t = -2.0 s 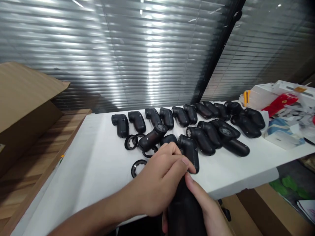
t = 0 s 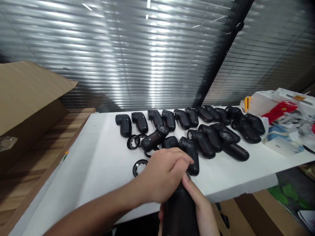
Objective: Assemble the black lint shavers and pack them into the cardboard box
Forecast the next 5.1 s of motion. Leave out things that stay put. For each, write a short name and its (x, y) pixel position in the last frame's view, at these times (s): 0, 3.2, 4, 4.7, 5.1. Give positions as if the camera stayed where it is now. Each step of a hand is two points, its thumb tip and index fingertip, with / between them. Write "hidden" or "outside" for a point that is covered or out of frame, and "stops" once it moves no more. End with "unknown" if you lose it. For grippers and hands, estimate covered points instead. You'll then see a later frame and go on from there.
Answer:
black lint shaver: (180, 210) outside (213, 204) (200, 192) (201, 191)
left hand: (183, 158)/(197, 167) (240, 156)/(221, 191) (208, 149)/(215, 164) (200, 155)/(202, 160) (203, 163)/(203, 159)

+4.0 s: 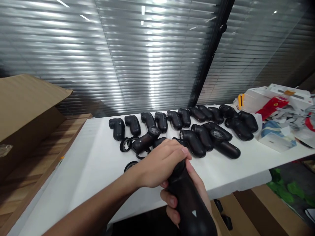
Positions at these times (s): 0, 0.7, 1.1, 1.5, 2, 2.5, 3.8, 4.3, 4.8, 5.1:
black lint shaver: (190, 202) (180, 191) (180, 190) (177, 190) (179, 186) (181, 194) (175, 198) (196, 227) (184, 225) (188, 223)
left hand: (185, 149)/(194, 163) (179, 155)/(183, 160) (180, 162)/(185, 158) (179, 177)/(194, 156) (180, 201)/(203, 165) (182, 166)/(198, 182) (171, 140)/(188, 155) (222, 168)/(211, 194) unknown
right hand: (182, 160)/(164, 186) (177, 158)/(159, 179) (177, 157)/(170, 189) (181, 160)/(169, 169) (182, 189)/(170, 164) (161, 213)/(165, 175) (183, 195)/(174, 171) (194, 201)/(179, 188) (195, 204)/(174, 200) (198, 207)/(170, 204)

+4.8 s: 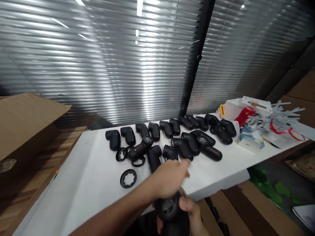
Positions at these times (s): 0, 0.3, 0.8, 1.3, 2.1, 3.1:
black lint shaver: (174, 218) (176, 215) (171, 203) (177, 199) (167, 195) (181, 189)
right hand: (181, 199)/(166, 199) (184, 200)/(162, 201) (177, 169)/(161, 193) (177, 164)/(161, 177) (175, 164)/(158, 172) (193, 177)/(187, 168)

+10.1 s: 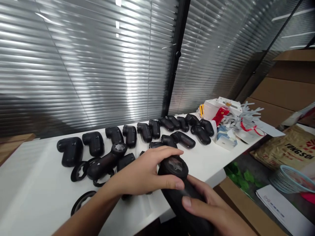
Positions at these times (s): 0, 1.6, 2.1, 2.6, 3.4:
black lint shaver: (186, 200) (210, 232) (209, 227) (197, 234) (202, 233)
left hand: (183, 190)/(185, 154) outside/(212, 199) (207, 209)/(210, 179) (193, 195)/(200, 203) (199, 203)/(200, 207)

